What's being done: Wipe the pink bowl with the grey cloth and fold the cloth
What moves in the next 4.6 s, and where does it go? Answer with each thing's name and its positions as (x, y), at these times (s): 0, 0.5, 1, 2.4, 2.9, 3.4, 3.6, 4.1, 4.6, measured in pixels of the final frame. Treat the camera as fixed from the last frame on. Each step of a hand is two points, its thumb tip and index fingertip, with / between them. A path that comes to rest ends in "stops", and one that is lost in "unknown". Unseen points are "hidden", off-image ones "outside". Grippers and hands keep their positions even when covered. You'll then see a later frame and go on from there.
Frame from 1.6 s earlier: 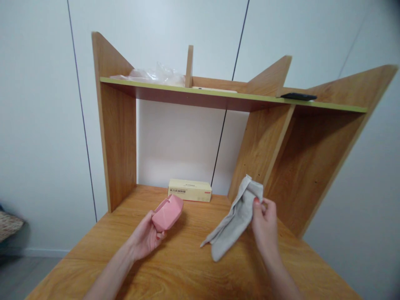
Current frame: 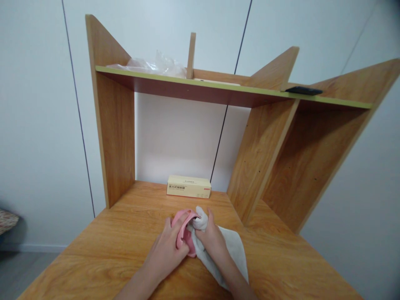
grey cloth: (225, 247) (228, 242) (208, 254) (205, 250) (206, 250) (203, 247) (202, 252) (205, 252) (205, 252)
left hand: (181, 245)/(191, 214) (189, 243)/(190, 213) (190, 245)/(181, 218) (185, 239)/(181, 214) (190, 244)/(186, 215) (189, 240)/(175, 209) (188, 239)/(181, 216) (184, 241)/(183, 219) (191, 243)/(175, 209)
right hand: (199, 227)/(208, 208) (205, 225)/(207, 203) (202, 224)/(211, 203) (202, 224)/(206, 201) (204, 224)/(205, 202) stops

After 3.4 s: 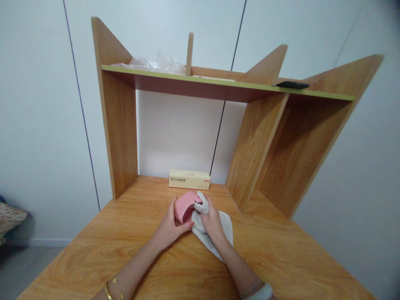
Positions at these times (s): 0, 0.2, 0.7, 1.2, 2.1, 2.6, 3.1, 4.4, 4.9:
pink bowl: (186, 208) (185, 207) (186, 213) (187, 209) (185, 217) (185, 207) (184, 215) (186, 217) (187, 208)
grey cloth: (204, 229) (202, 233) (205, 234) (206, 234) (206, 235) (205, 239) (206, 241) stops
left hand: (191, 221)/(178, 197) (190, 221)/(183, 203) (187, 223)/(185, 205) (193, 224)/(177, 196) (188, 228)/(185, 200) (188, 218)/(182, 202) (186, 219)/(182, 206) (190, 225)/(189, 204) (191, 221)/(185, 204)

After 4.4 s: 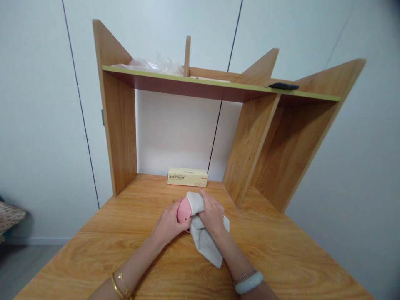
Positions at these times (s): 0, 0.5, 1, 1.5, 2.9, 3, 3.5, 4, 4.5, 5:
pink bowl: (184, 212) (185, 203) (184, 209) (187, 207) (185, 208) (184, 209) (175, 200) (174, 196) (212, 195) (224, 204)
grey cloth: (204, 235) (204, 235) (203, 239) (204, 237) (201, 242) (200, 242) (204, 235) (185, 252) stops
left hand: (188, 219)/(187, 199) (189, 215)/(184, 199) (185, 215)/(182, 198) (192, 217)/(182, 195) (190, 218)/(185, 199) (189, 217)/(185, 199) (167, 196)/(169, 203) (165, 193)/(168, 200) (179, 206)/(177, 198) (175, 208)/(175, 209)
right hand: (203, 206)/(200, 188) (200, 202)/(200, 191) (199, 207)/(201, 190) (202, 206)/(200, 191) (199, 206)/(202, 190) (199, 205)/(201, 188) (205, 205)/(210, 195) (193, 195)/(191, 192) (218, 196)/(215, 195) (229, 204)/(229, 206)

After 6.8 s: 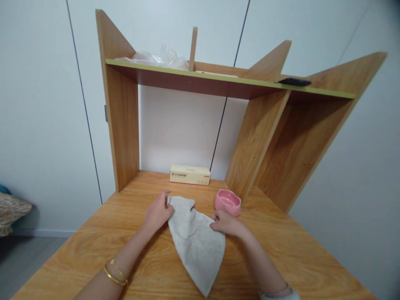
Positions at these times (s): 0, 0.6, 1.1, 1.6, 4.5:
grey cloth: (197, 241) (197, 232) (210, 230) (203, 252) (202, 252)
left hand: (168, 206)/(169, 193) (162, 209)/(167, 203) (166, 212)/(168, 210) (169, 206)/(167, 206) (149, 265)/(156, 258)
right hand: (215, 228)/(215, 228) (209, 278)/(209, 258) (244, 240)/(244, 241) (247, 229)/(248, 234) (264, 288)/(258, 289)

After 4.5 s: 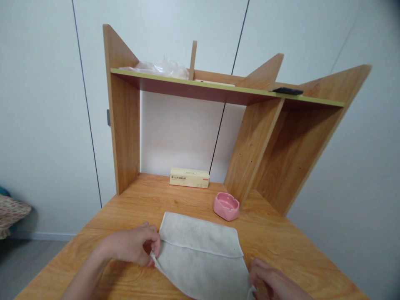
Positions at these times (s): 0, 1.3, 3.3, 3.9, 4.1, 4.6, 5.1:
grey cloth: (201, 254) (211, 234) hidden (238, 232) stops
left hand: (150, 266)/(157, 260) (196, 244)/(204, 236) (174, 211)/(178, 213) (178, 216)/(183, 206) (180, 220)/(182, 210) stops
right hand: (261, 290)/(255, 291) (232, 222)/(236, 221) unknown

